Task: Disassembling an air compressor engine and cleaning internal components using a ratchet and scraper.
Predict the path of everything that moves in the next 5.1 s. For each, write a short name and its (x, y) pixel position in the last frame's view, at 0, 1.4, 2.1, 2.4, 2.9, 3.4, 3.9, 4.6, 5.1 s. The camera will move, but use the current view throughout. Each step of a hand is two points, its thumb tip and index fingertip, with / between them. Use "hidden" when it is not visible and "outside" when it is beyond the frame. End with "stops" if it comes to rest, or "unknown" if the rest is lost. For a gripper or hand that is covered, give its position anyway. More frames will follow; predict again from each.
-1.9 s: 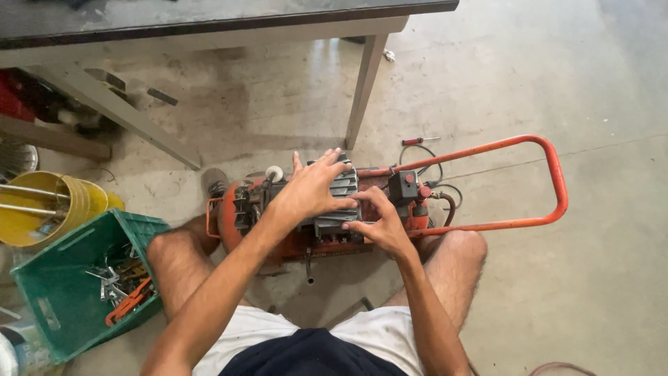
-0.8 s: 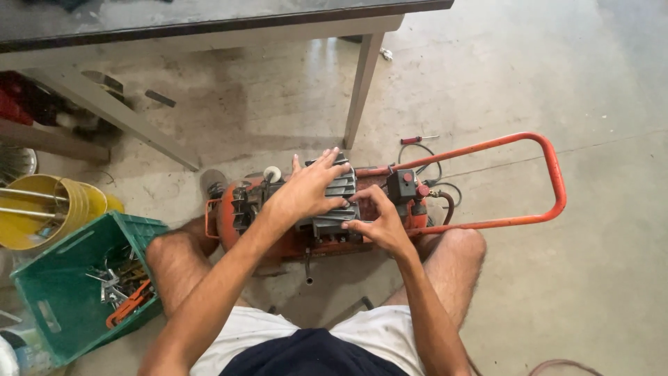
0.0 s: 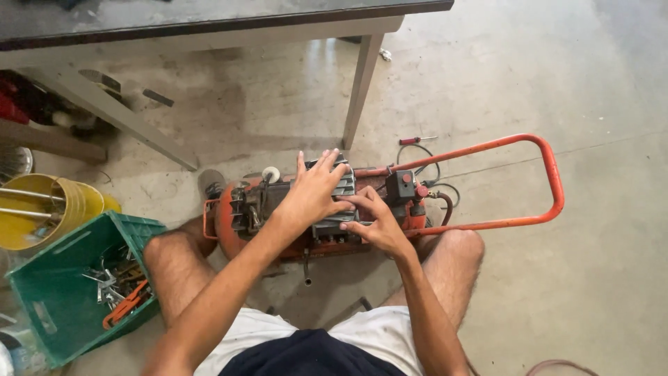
left hand: (347, 207)/(346, 170) (335, 204)/(325, 155) (339, 165)/(328, 146) (329, 168)/(324, 146) (328, 168)/(325, 147) (331, 167)/(327, 147) (331, 165)/(329, 145) (336, 165)/(328, 161) (339, 167)/(331, 165)
right hand: (339, 229)/(339, 201) (335, 213)/(328, 158) (336, 209)/(333, 159) (334, 205)/(342, 162) (332, 201)/(341, 161) (332, 200)/(342, 161) (331, 201)/(342, 162) (331, 202)/(347, 150) (334, 203)/(341, 152)

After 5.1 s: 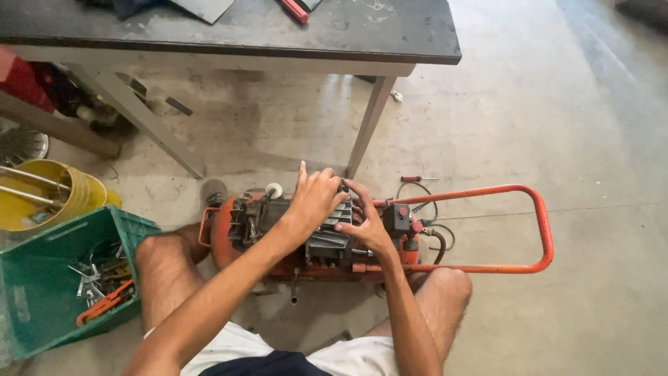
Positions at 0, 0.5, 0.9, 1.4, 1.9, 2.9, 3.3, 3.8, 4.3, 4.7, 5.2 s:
left hand: (343, 195)/(335, 192) (340, 192)/(345, 192) (343, 194)/(344, 186) (344, 195)/(339, 188) (341, 191)/(345, 190) (343, 195)/(342, 195) (349, 195)/(348, 193) (344, 197)/(339, 189) (330, 186)/(332, 186) (333, 199)/(335, 185) (342, 196)/(339, 191)
right hand: (333, 229)/(346, 181) (335, 227)/(350, 180) (337, 225)/(352, 180) (338, 226)/(352, 181) (338, 226)/(352, 183) (339, 227)/(352, 183) (339, 227)/(353, 183) (340, 225)/(354, 185) (336, 221)/(341, 187) (344, 208)/(340, 187) (341, 216)/(336, 188)

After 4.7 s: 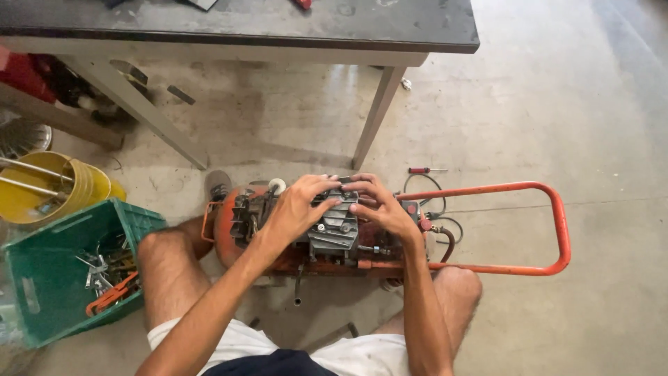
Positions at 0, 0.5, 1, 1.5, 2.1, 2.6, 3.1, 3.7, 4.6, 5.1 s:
left hand: (337, 201)/(339, 186) (346, 196)/(343, 191) (347, 196)/(343, 191) (343, 194)/(340, 177) (345, 196)/(341, 176) (344, 196)/(339, 178) (342, 195)/(343, 175) (339, 197)/(341, 174) (342, 193)/(343, 174) (314, 242)/(305, 225)
right hand: (348, 209)/(344, 187) (346, 217)/(341, 188) (345, 215)/(346, 186) (347, 218)/(343, 190) (349, 217)/(344, 191) (346, 216)/(345, 192) (349, 217)/(348, 192) (348, 218)/(347, 194) (347, 214)/(350, 191) (310, 256)/(310, 220)

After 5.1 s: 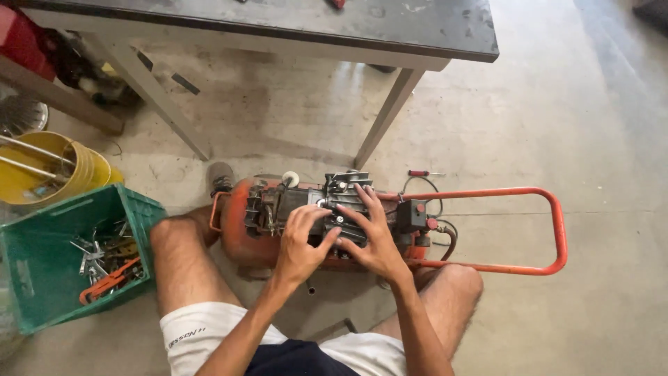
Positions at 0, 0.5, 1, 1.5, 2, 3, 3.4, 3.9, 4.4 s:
silver cylinder head bolt: (339, 219) (342, 223) (342, 221) (344, 222) (343, 223) (350, 215) (350, 215) (356, 215) (351, 212)
left hand: (340, 230)/(331, 213) (342, 227)/(336, 220) (344, 226)/(333, 215) (346, 227)/(336, 215) (343, 226)/(339, 211) (308, 256)/(309, 246) stops
right hand: (334, 243)/(337, 208) (339, 239)/(345, 217) (340, 238)/(345, 215) (342, 236)/(344, 215) (340, 235)/(343, 215) (349, 221)/(354, 211) (343, 219)/(356, 211) (355, 223)/(356, 210) (349, 219)/(358, 210)

